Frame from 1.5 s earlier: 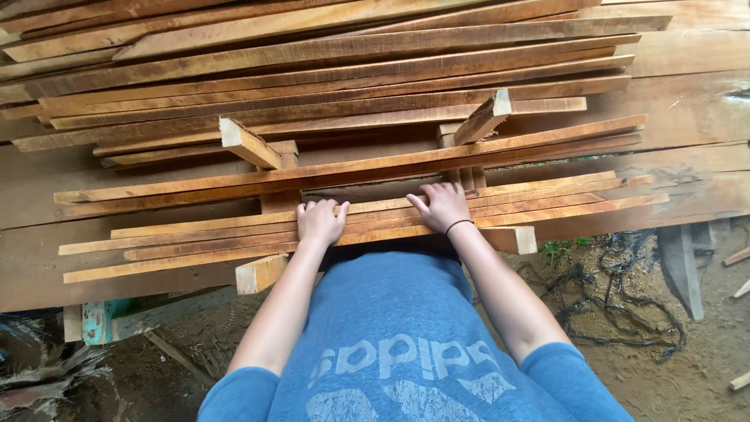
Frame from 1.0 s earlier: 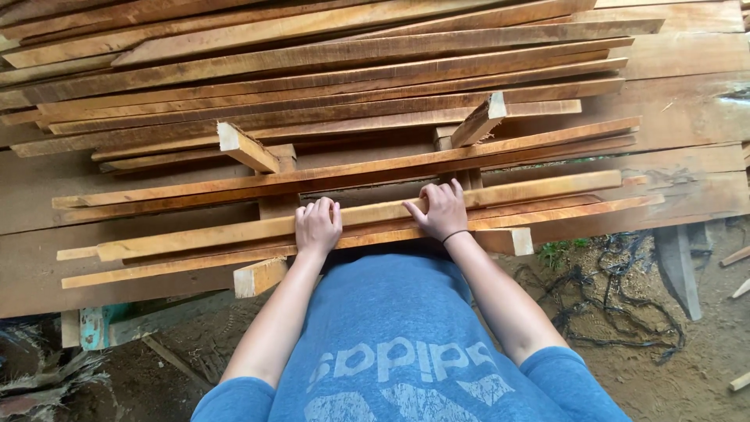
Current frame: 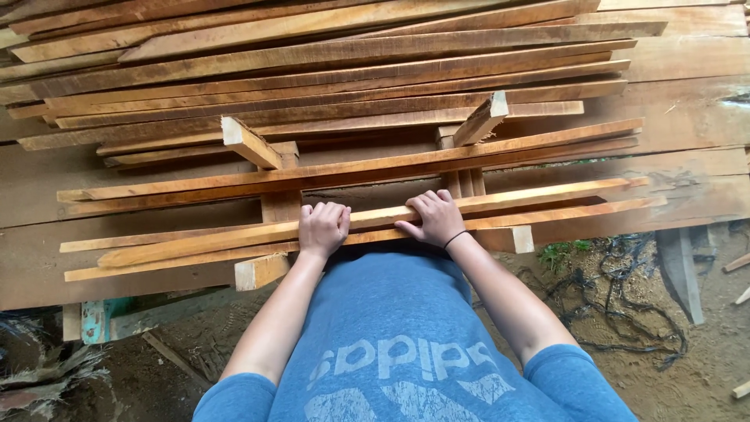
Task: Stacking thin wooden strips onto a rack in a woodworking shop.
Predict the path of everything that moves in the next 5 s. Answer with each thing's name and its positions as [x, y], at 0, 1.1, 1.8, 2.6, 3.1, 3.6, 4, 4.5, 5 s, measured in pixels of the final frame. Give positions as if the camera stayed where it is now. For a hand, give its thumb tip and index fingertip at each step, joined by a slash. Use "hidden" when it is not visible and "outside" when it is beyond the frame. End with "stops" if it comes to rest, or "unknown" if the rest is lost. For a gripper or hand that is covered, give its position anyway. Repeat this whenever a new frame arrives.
reddish-brown wooden strip: [352, 178] [352, 178] [358, 184] [360, 193] [361, 206] [360, 211] stops
left hand: [349, 207]/[343, 212] [340, 200]/[332, 212] [348, 204]/[340, 187] [349, 202]/[333, 188] [347, 203]/[332, 205] [347, 202]/[337, 207] [342, 200]/[334, 211] [345, 203]/[328, 172] [346, 202]/[329, 178]
right hand: [397, 222]/[409, 204] [410, 195]/[420, 201] [413, 198]/[417, 180] [409, 200]/[422, 187] [406, 199]/[421, 192] [406, 202]/[418, 196] [412, 197]/[422, 203] [408, 198]/[426, 163] [408, 198]/[423, 167]

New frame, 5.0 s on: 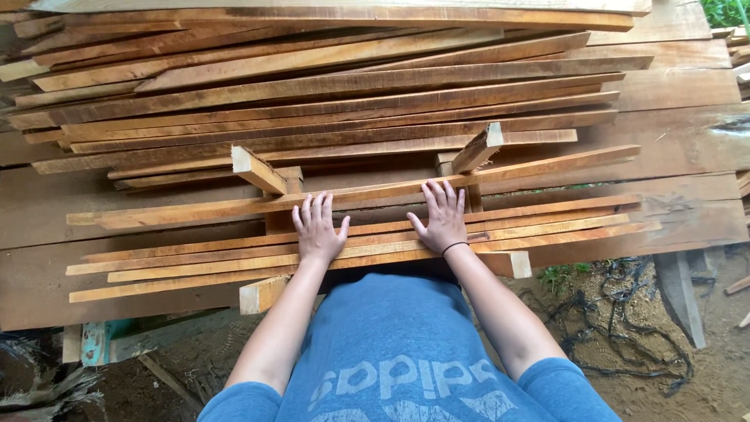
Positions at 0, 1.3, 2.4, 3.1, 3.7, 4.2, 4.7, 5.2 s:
orange pointed wooden strip: [367, 196] [367, 217] [361, 227] [370, 235] [372, 224] [364, 210] stops
long pale wooden strip with a dark face: [355, 189] [355, 189] [355, 189] [355, 189] [355, 189] [355, 189] [354, 196] [355, 204]
left hand: [347, 219]/[331, 195] [347, 216]/[333, 212] [344, 232]/[337, 237] [346, 223]/[340, 228] [348, 209]/[338, 223] [350, 207]/[341, 206] [353, 211]/[335, 196] [347, 218]/[338, 203]
right hand: [409, 216]/[423, 185] [407, 217]/[421, 201] [412, 231]/[419, 227] [402, 234]/[413, 219] [397, 226]/[408, 209] [403, 204]/[408, 191] [396, 206]/[413, 186] [393, 215]/[412, 189]

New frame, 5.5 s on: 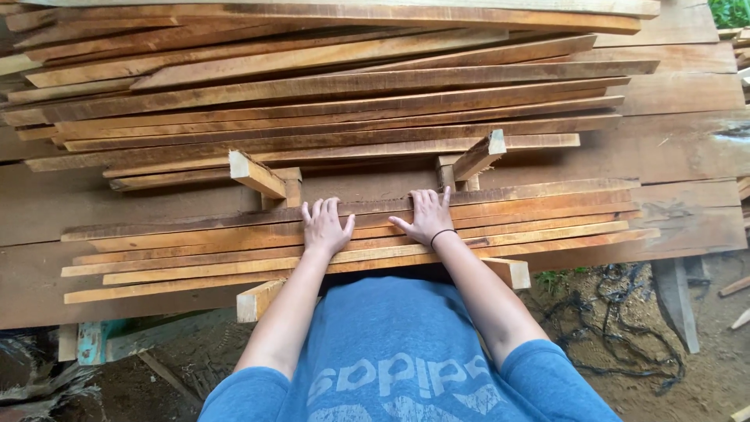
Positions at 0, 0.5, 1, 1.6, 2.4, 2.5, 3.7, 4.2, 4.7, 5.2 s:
long pale wooden strip with a dark face: [353, 207] [347, 212] [347, 215] [344, 233] [364, 238] stops
left hand: [350, 219]/[338, 205] [349, 212]/[337, 210] [346, 213]/[338, 209] [348, 226]/[343, 231] [336, 215]/[329, 202] [345, 216]/[333, 205] [346, 221]/[343, 214] [352, 225]/[346, 221] stops
right hand: [391, 218]/[410, 194] [397, 215]/[409, 203] [398, 220]/[409, 197] [399, 234]/[405, 219] [404, 211]/[415, 197] [402, 210]/[417, 198] [409, 209]/[418, 204] [404, 217]/[411, 214] [396, 223]/[407, 215] [395, 223]/[405, 216]

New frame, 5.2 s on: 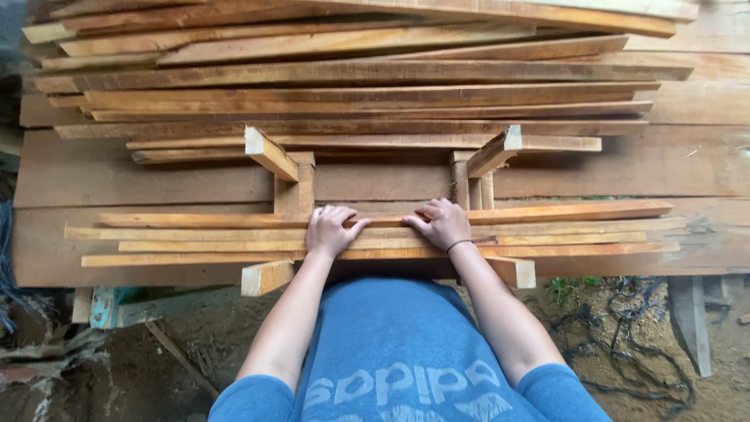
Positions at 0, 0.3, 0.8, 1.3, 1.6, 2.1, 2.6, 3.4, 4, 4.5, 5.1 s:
long orange wooden strip: [381, 253] [381, 253] [392, 252] [383, 235] [381, 209] [376, 219] [383, 228] [380, 253] stops
short yellow wooden strip: [382, 244] [382, 244] [392, 243] [384, 225] [383, 201] stops
orange pointed wooden strip: [386, 220] [396, 222] [401, 222] [395, 203] [390, 177] [390, 186] stops
long pale wooden strip with a dark face: [376, 233] [376, 233] [388, 233] [385, 212] [381, 186] [387, 205] stops
mottled orange wooden strip: hidden hidden hidden hidden hidden hidden [375, 212] [375, 212] [375, 212] [376, 223] [373, 242]
left hand: [367, 222]/[356, 215] [365, 219]/[356, 218] [378, 264]/[362, 217] [347, 243]/[364, 206] [349, 222]/[367, 183] [351, 246]/[351, 215] [352, 247]/[347, 221] [353, 260]/[348, 249] [351, 240]/[345, 214] [354, 237]/[344, 218] [354, 245]/[346, 237]
right hand: [406, 219]/[417, 213] [406, 219]/[417, 220] [405, 228]/[414, 203] [432, 246]/[425, 201] [436, 219]/[434, 169] [420, 251]/[428, 217] [421, 244]/[432, 218] [425, 257]/[425, 245] [421, 230]/[432, 210] [422, 231]/[435, 214] [420, 247]/[427, 234]

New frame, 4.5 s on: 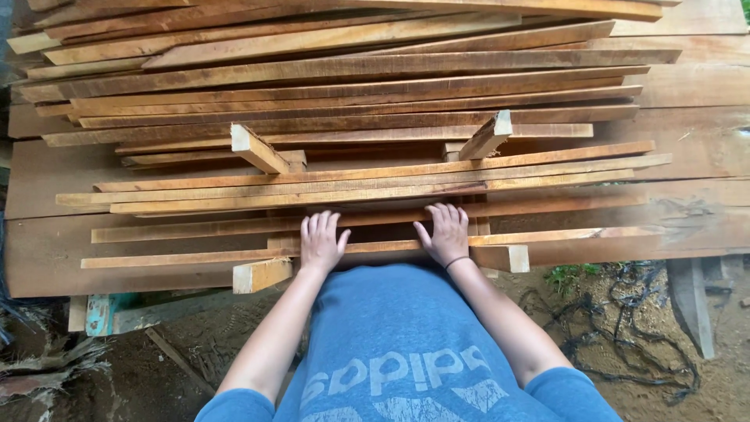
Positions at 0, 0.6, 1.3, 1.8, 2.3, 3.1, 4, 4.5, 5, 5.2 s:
short yellow wooden strip: [373, 196] [373, 196] [373, 196] [377, 192] [377, 220] [376, 226] [382, 229] stops
long pale wooden strip with a dark face: [366, 185] [366, 185] [366, 185] [366, 185] [366, 185] [366, 185] [366, 185] [366, 185] [372, 198] [371, 201]
mottled orange wooden strip: [369, 218] [366, 236] [369, 231] [373, 240] stops
left hand: [348, 232]/[337, 214] [348, 240]/[340, 233] [355, 234]/[346, 217] [334, 211]/[331, 189] [343, 227]/[332, 216] [348, 230]/[339, 221] [345, 236]/[340, 225] [341, 222]/[334, 200] [334, 217]/[331, 194] [329, 212]/[330, 192]
right hand: [415, 224]/[428, 206] [413, 240]/[421, 227] [416, 220]/[421, 211] [425, 204]/[431, 182] [423, 221]/[427, 209] [412, 226]/[425, 216] [415, 230]/[421, 222] [424, 213]/[432, 193] stops

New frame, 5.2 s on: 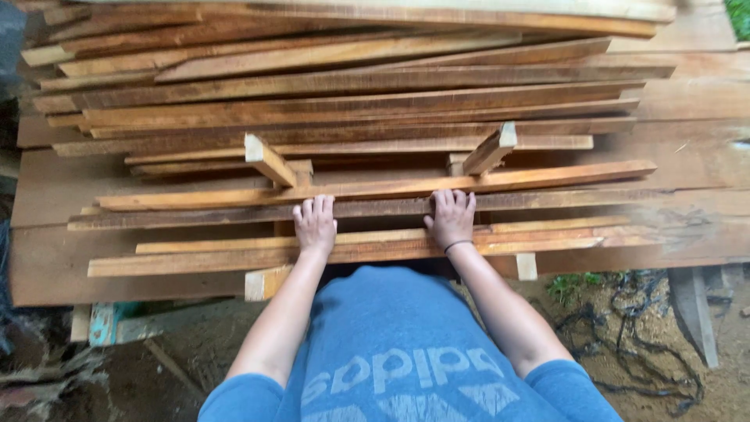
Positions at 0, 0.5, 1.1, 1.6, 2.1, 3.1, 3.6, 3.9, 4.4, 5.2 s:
short reddish-brown pointed wooden strip: hidden [371, 208] [371, 208] [371, 208] [371, 208] [371, 208] [368, 225] stops
long pale wooden strip with a dark face: [371, 207] [365, 247] [379, 252] [384, 252] [369, 255] [370, 262] stops
left hand: [330, 221]/[331, 201] [329, 268]/[329, 247] [333, 269]/[335, 252] [329, 268]/[331, 250] [335, 270]/[339, 254] [345, 230]/[339, 219] [347, 234]/[336, 217] [349, 233]/[333, 220] stops
right hand: [428, 219]/[435, 197] [441, 257]/[439, 235] [433, 259]/[428, 244] [432, 258]/[429, 241] [432, 262]/[424, 248] [419, 222]/[424, 212] [417, 223]/[425, 212] [413, 225]/[426, 214] [415, 223]/[427, 220] [419, 219]/[428, 217]

